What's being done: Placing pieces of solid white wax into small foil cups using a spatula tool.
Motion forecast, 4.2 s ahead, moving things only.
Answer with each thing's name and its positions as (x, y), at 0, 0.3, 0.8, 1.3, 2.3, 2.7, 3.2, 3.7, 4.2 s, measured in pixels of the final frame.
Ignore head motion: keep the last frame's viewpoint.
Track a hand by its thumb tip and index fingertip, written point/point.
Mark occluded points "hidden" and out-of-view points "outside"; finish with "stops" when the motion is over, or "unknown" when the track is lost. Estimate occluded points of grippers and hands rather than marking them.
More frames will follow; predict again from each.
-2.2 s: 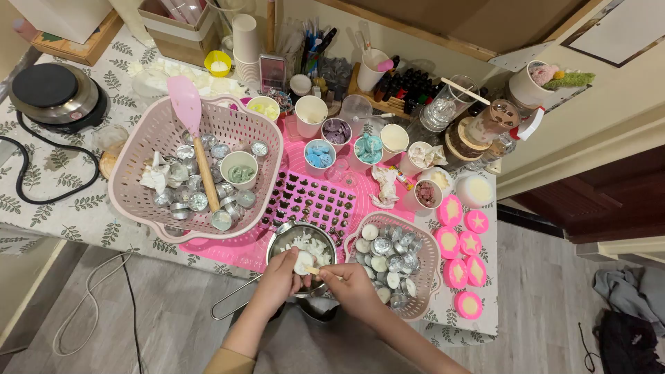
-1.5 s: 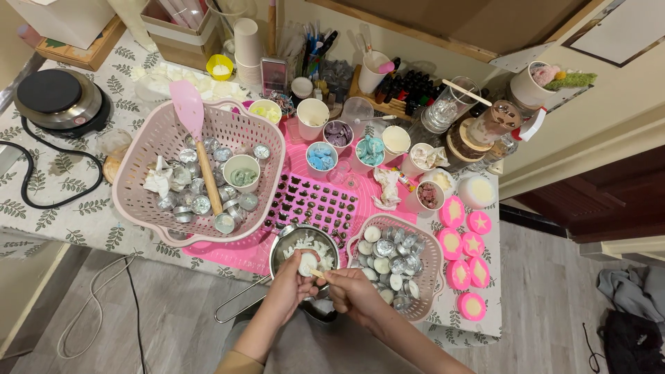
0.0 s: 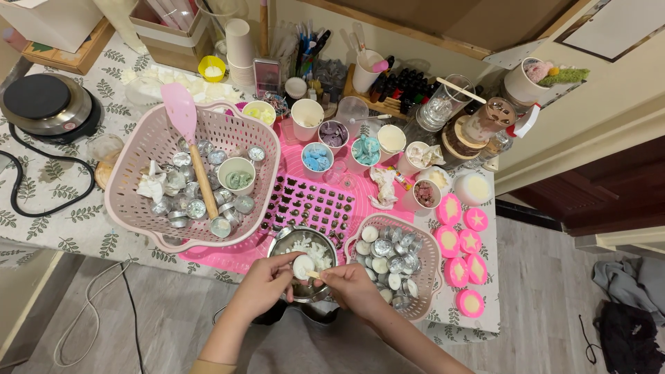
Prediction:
left hand: (290, 272)/(305, 256) (293, 274)/(307, 255) (299, 271)/(307, 256) (290, 278)/(303, 252) (293, 283)/(295, 251) (289, 281)/(291, 254) (296, 278)/(292, 248) (303, 283)/(296, 255) (308, 287)/(306, 259)
right hand: (324, 274)/(318, 287) (324, 273)/(318, 285) (326, 272)/(318, 283) (320, 268)/(316, 281) (318, 278)/(316, 267) (330, 278)/(326, 268) (329, 276)/(328, 268) (328, 280)/(323, 282) (329, 278)/(325, 285)

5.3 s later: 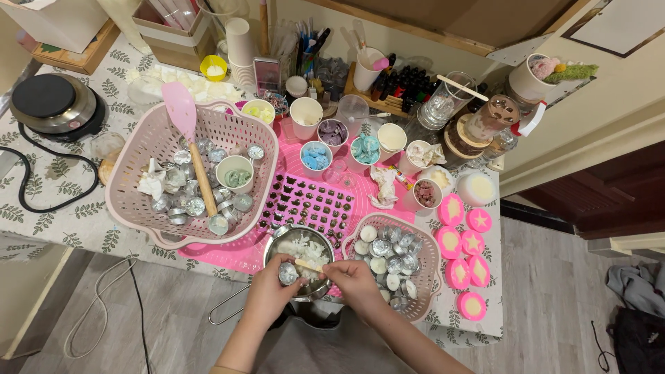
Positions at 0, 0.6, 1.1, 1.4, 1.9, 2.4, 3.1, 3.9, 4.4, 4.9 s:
wooden craft stick: (311, 266) (311, 261) (315, 266) (318, 258) (359, 265) (420, 288) (408, 274) (318, 265) (315, 275) (319, 282)
small foil cup with white wax: (288, 272) (278, 266) (279, 264) (288, 264) (315, 262) hidden hidden hidden hidden hidden
small foil cup with white wax: hidden hidden hidden hidden hidden hidden (378, 284) (293, 264) (294, 266) (297, 275)
left hand: (304, 279)/(291, 260) (290, 275)/(278, 257) (291, 271)/(279, 254) (298, 273)/(286, 249) (321, 274)/(318, 246) (374, 289)/(382, 258) (393, 288)/(387, 284) (305, 278)/(299, 253) (302, 279)/(297, 254) (311, 283)/(304, 268)
right hand: (327, 268)/(320, 281) (333, 278)/(319, 260) (330, 284)/(321, 265) (330, 266)/(330, 266) (367, 275)/(367, 277) (432, 305)/(424, 308) (422, 290)/(415, 299) (341, 272)/(341, 288) (324, 276)/(334, 288) (329, 284)/(342, 297)

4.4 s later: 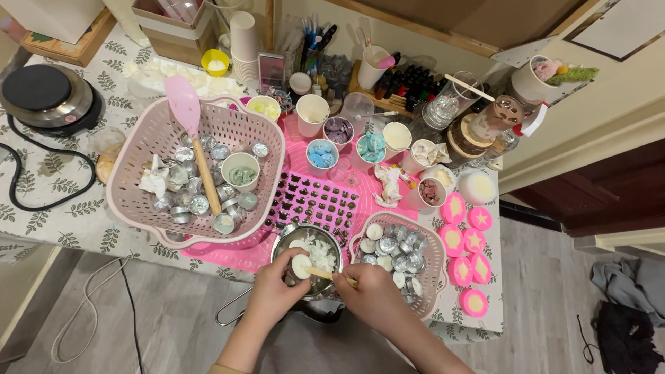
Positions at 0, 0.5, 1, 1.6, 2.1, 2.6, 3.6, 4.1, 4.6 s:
left hand: (310, 279)/(305, 254) (319, 283)/(311, 267) (319, 278)/(312, 266) (315, 274)/(306, 263) (314, 275)/(307, 266) (313, 280)/(308, 271) (311, 276)/(307, 262) stops
right hand: (335, 277)/(344, 289) (340, 284)/(352, 297) (336, 285)/(345, 296) (332, 280)/(338, 297) (327, 283)/(335, 296) (327, 285)/(331, 295) (327, 283)/(330, 298) (326, 276)/(327, 294) (325, 280)/(332, 289)

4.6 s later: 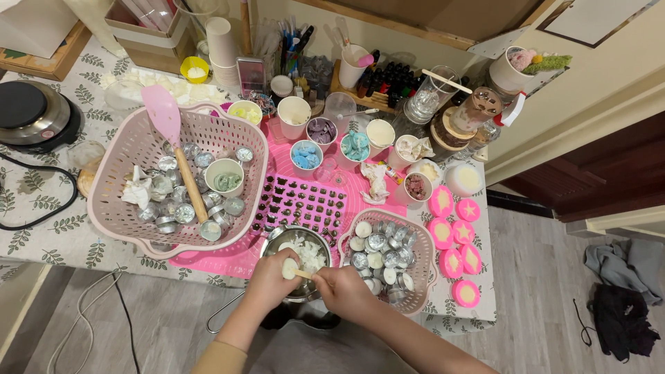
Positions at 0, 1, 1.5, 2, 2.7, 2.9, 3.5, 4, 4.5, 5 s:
wooden craft stick: (304, 274) (305, 280) (307, 275) (314, 264) (313, 267) (313, 269) (308, 269) (311, 270) (311, 271) (315, 265)
small foil cup with white wax: (290, 268) (294, 275) (295, 270) (301, 259) (302, 264) (302, 263) (294, 261) (297, 262) (298, 265) (304, 259)
left hand: (302, 274)/(296, 264) (300, 283)/(299, 271) (302, 275)/(299, 264) (312, 268)/(305, 248) (298, 250)/(302, 254) (296, 248)/(303, 256) (282, 243)/(303, 260) (286, 247)/(302, 261) (288, 250)/(305, 264) (299, 246)/(298, 257)
right hand: (314, 280)/(321, 288) (314, 288)/(322, 290) (315, 272)/(319, 289) (321, 267)/(324, 281) (320, 270)/(321, 285) (320, 271)/(320, 288) (315, 272)/(314, 286) (315, 276)/(322, 285) (321, 270)/(317, 285) (319, 270)/(321, 274)

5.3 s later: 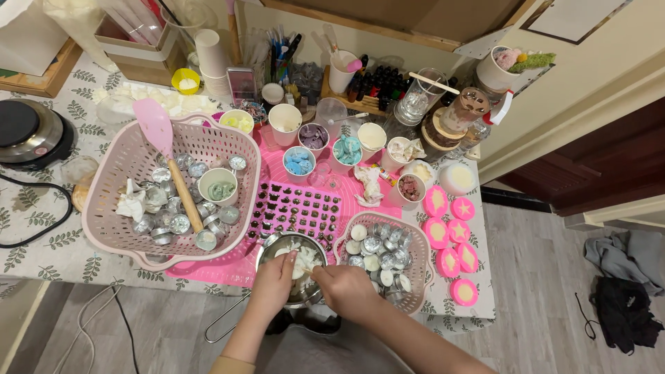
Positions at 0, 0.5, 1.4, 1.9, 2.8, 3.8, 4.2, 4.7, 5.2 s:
left hand: (293, 253)/(294, 269) (287, 253)/(299, 272) (294, 268)/(297, 256) (301, 274)/(298, 261) (304, 270)/(304, 264) (300, 277)/(298, 268) (299, 277)/(298, 269) (299, 278)/(297, 268) (313, 292)/(309, 262)
right hand: (315, 282)/(319, 278) (313, 277)/(317, 276) (325, 283)/(319, 293) (326, 277)/(318, 289) (323, 277)/(325, 271) (319, 276)/(328, 278) (322, 271)/(323, 272) (324, 268)/(322, 268) (319, 270)/(320, 267)

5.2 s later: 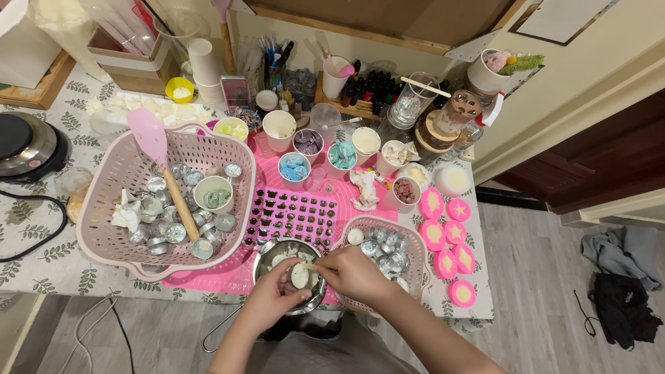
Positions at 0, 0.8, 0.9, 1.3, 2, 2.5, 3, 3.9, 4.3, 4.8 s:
wooden craft stick: (311, 267) (313, 283) (313, 285) (314, 282) (311, 284) (311, 281) (308, 281) (302, 290) (300, 288) (298, 286)
left hand: (310, 294)/(305, 264) (307, 287)/(300, 271) (309, 286)/(299, 271) (307, 284)/(298, 268) (308, 285)/(302, 277) (287, 262)/(304, 267) (278, 258)/(299, 267) (285, 269)/(297, 275) (283, 266)/(295, 273) (279, 264)/(295, 273)
right hand: (315, 271)/(316, 268) (318, 287)/(316, 285) (317, 287)/(316, 287) (323, 282)/(324, 285) (320, 286)/(318, 299) (321, 284)/(320, 298) (315, 283)/(315, 297) (310, 292)/(313, 306) (307, 292)/(310, 306) (305, 288)/(307, 305)

